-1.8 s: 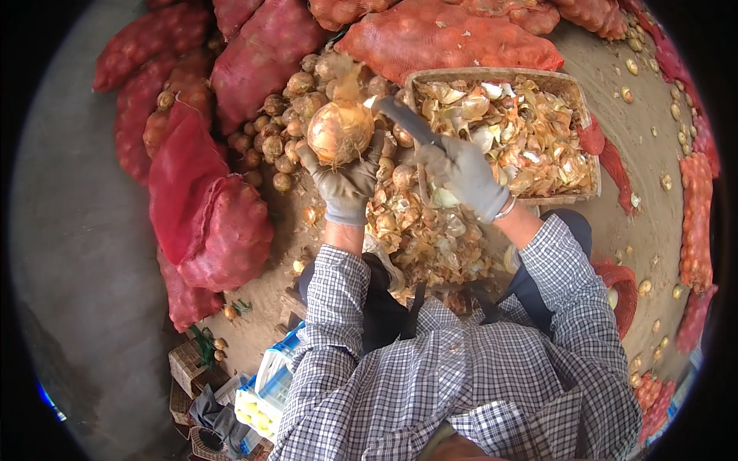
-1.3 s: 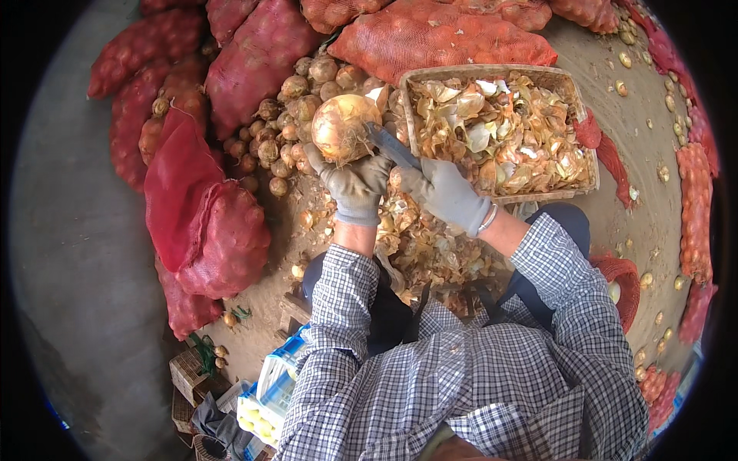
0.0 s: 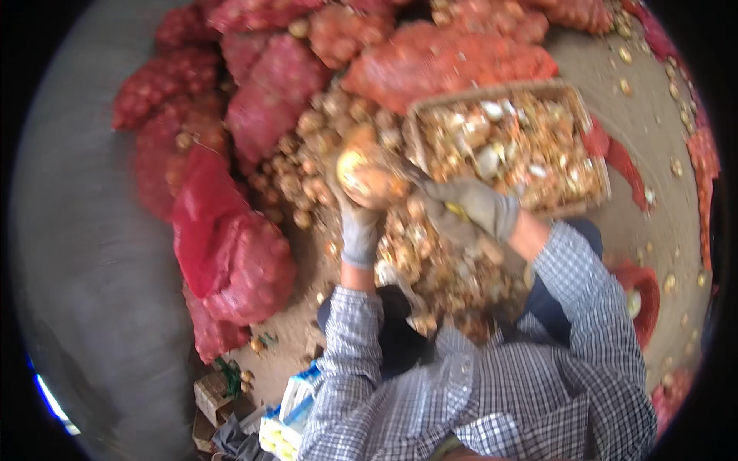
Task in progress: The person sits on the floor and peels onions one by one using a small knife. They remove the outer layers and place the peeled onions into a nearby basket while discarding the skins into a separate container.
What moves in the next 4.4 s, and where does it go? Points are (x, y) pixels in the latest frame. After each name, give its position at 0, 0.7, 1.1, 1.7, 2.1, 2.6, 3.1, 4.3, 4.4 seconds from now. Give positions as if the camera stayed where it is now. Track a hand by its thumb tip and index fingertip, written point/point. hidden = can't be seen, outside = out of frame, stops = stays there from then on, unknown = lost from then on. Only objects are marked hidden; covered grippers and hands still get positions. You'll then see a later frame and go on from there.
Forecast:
small knife with wooden handle: (438, 198) (444, 153) (440, 145) (434, 247) (460, 167) (436, 164) (423, 175) (444, 163) (444, 169)
large yellow onion: (371, 174) (406, 179) (402, 172) (382, 163) (416, 167) (386, 153) (376, 162) (396, 160) (393, 160)
left hand: (375, 202)/(344, 155) (425, 210)/(386, 149) (402, 190)/(389, 149) (343, 158)/(367, 143) (392, 169)/(414, 146) (341, 159)/(378, 136) (336, 164)/(370, 147) (380, 167)/(386, 148) (377, 167)/(383, 148)
right hand: (432, 183)/(439, 212) (426, 168)/(425, 158) (423, 167)/(430, 162) (438, 268)/(433, 257) (439, 181)/(436, 155) (434, 181)/(439, 172) (437, 193)/(431, 167) (447, 170)/(445, 155) (446, 180)/(444, 162)

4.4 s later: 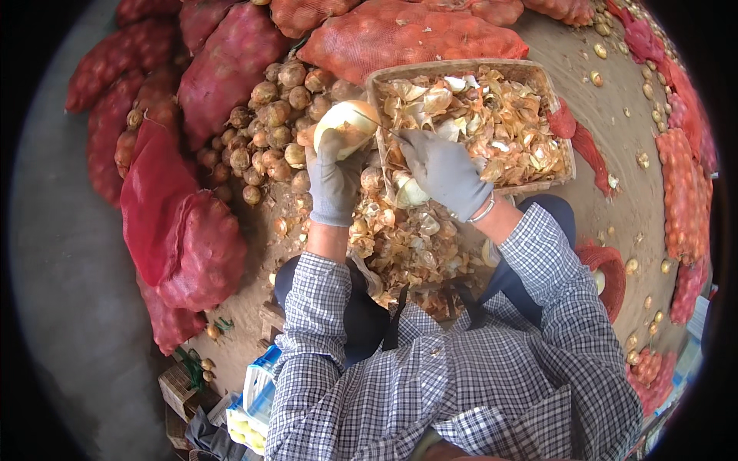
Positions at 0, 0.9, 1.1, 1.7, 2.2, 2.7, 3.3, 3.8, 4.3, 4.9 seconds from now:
small knife with wooden handle: (401, 138) (419, 116) (412, 118) (400, 146) (385, 149) (399, 149) (422, 114) (433, 121) (406, 120) (374, 142)
large yellow onion: (346, 128) (363, 138) (364, 142) (347, 136) (353, 139) (348, 132) (372, 140) (374, 143) (315, 133) (334, 135)
left hand: (328, 135)/(335, 116) (372, 151)/(338, 123) (377, 156)/(339, 124) (316, 133)/(337, 120) (314, 131)/(349, 122) (309, 130)/(342, 113) (352, 142)/(367, 124) (350, 160)/(357, 123) (264, 152)/(311, 112) (284, 140)/(330, 113)
right hand: (403, 149)/(402, 132) (395, 129)/(395, 124) (400, 132)/(407, 135) (405, 161)/(399, 133) (409, 174)/(399, 135) (390, 157)/(384, 139) (398, 127)/(405, 129) (407, 118)/(409, 123) (399, 132)/(408, 127) (395, 143)/(373, 109)

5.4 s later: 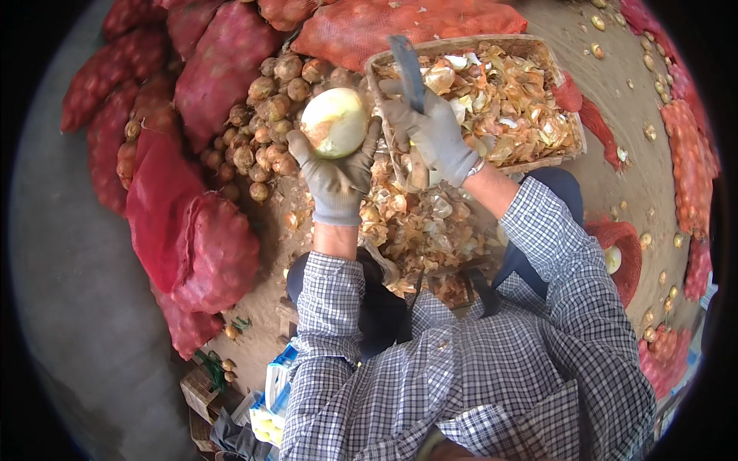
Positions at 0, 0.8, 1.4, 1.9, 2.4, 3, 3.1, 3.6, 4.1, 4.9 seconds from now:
small knife with wooden handle: (415, 99) (457, 75) (449, 80) (443, 89) (431, 76) (421, 151) (419, 150) (426, 154) (432, 155) (435, 128)
large yellow onion: (336, 122) (387, 101) (395, 130) (397, 131) (405, 155) (386, 167) (393, 171) (391, 167) (396, 167) (414, 176)
left hand: (285, 131)/(324, 104) (347, 135)/(362, 90) (366, 139)/(386, 112) (413, 149)/(376, 105) (391, 173)/(406, 127) (379, 164)/(395, 140) (395, 172)/(405, 148) (393, 167)/(402, 145) (399, 168)/(404, 147) (426, 217)/(400, 135)
right hand: (390, 114)/(384, 93) (428, 76)/(427, 80) (427, 80)/(431, 87) (425, 93)/(432, 93) (432, 89)/(442, 85) (440, 146)/(411, 133) (440, 145)/(418, 132) (446, 158)/(426, 142) (439, 165)/(427, 147) (427, 129)/(438, 126)

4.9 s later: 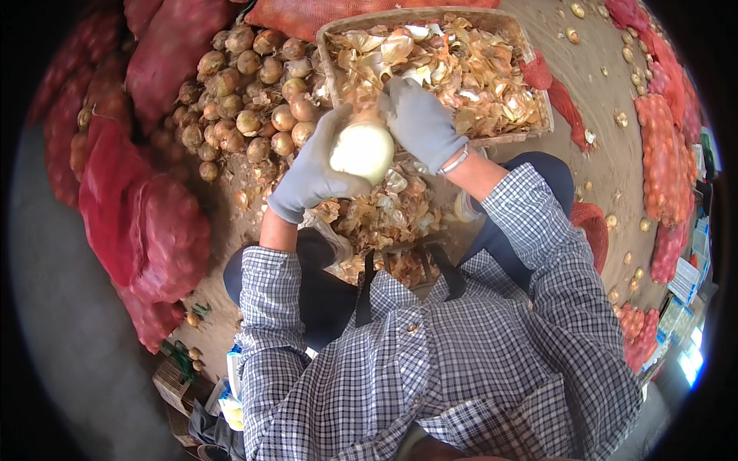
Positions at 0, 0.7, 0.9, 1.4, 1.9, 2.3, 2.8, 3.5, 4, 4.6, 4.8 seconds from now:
small knife with wooden handle: (389, 98) (394, 112) (389, 102) (399, 65) (413, 79) (428, 77) (410, 86) (412, 101) (402, 104) (418, 77) (399, 90)
large yellow onion: (362, 150) (347, 107) (332, 115) (321, 122) (274, 112) (318, 85) (354, 88) (335, 116) (334, 121) (213, 353) (283, 417)
large piece of papery onion skin: hidden (359, 69) (345, 68) (377, 55) (360, 69) (392, 54) (386, 67) (381, 94) (385, 138) hidden hidden
left hand: (375, 194)/(349, 106) (361, 135)/(307, 86) (336, 137)/(305, 88) (281, 144)/(318, 95) (226, 129)/(290, 84) (259, 109)/(315, 72) (376, 123)/(343, 81) (350, 148)/(323, 87) (345, 138)/(312, 90) (235, 362)/(208, 352) (289, 419)/(272, 416)
right hand: (380, 100)/(393, 97) (383, 74)/(361, 77) (362, 82)/(355, 88) (386, 77)/(396, 64) (401, 40)/(385, 51) (430, 33)/(404, 38) (391, 54)/(377, 60) (373, 79)/(376, 83) (367, 117)/(371, 111) (414, 44)/(409, 48) (394, 61)/(393, 64)

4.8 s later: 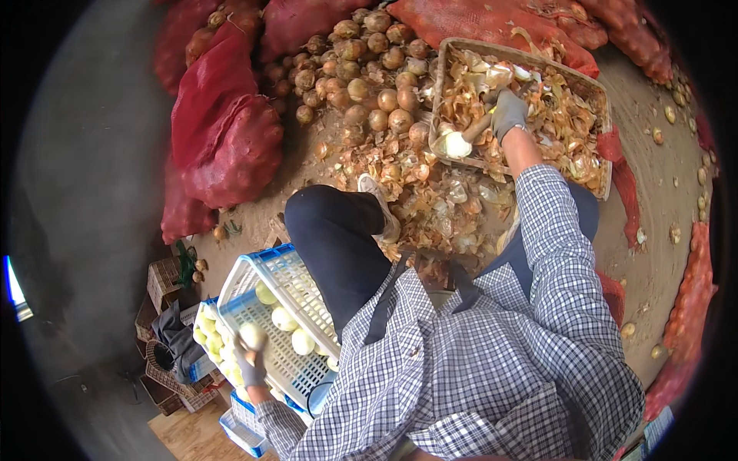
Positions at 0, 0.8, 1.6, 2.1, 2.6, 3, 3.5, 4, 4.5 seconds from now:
small knife with wooden handle: (494, 112) (493, 150) (475, 144) (464, 164) (453, 174) (449, 163) (447, 159) (452, 156) (476, 100)
round brown onion: hidden hidden (377, 110) (434, 140) (428, 133) (426, 133) (428, 134) (410, 113) (434, 117)
left hand: (255, 340)/(241, 331) (341, 72)/(322, 56) (376, 127)/(380, 95) (432, 163)/(439, 117) (436, 145)/(420, 111) (434, 141)/(419, 111) (434, 140)/(420, 110) (371, 96)/(407, 94) (418, 114)/(435, 102)
right hand: (498, 86)/(496, 89) (492, 130)/(493, 133) (463, 128)/(463, 127) (457, 157)/(461, 142) (450, 174)/(460, 176) (449, 163)/(457, 163) (447, 165)/(452, 163) (458, 169)/(458, 164) (448, 101)/(447, 92)

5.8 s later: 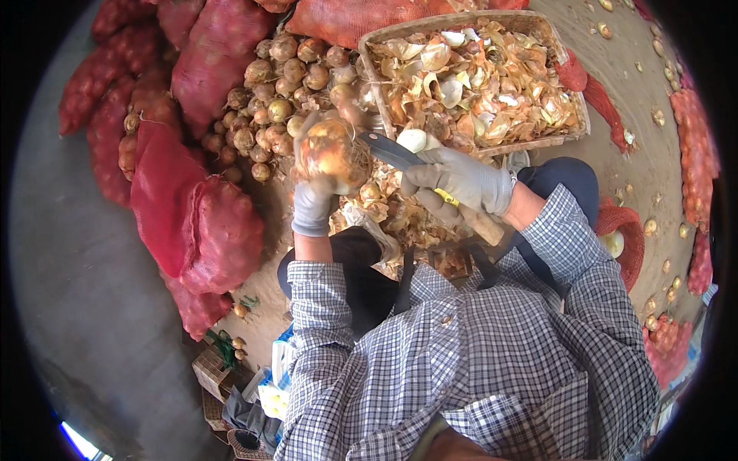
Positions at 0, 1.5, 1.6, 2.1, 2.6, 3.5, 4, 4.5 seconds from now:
small knife with wooden handle: (421, 173) (443, 173) (448, 173) (443, 170) (428, 138) (447, 139) (416, 213) (395, 138)
round brown onion: (333, 154) (348, 147) (346, 142) (353, 141) (379, 151) (395, 164) (349, 125) (362, 115)
left hand: (331, 174)/(315, 126) (359, 192)/(305, 117) (390, 178)/(295, 117) (376, 162)/(314, 106) (410, 186)/(350, 116) (352, 136)/(392, 130) (308, 124)/(334, 108) (318, 122)/(345, 99)
right hand: (408, 173)/(414, 194) (424, 170)/(427, 194) (434, 154)/(431, 188) (429, 159)/(421, 182) (411, 142)/(399, 120) (430, 164)/(427, 152) (423, 250)/(413, 236) (395, 151)/(400, 132)

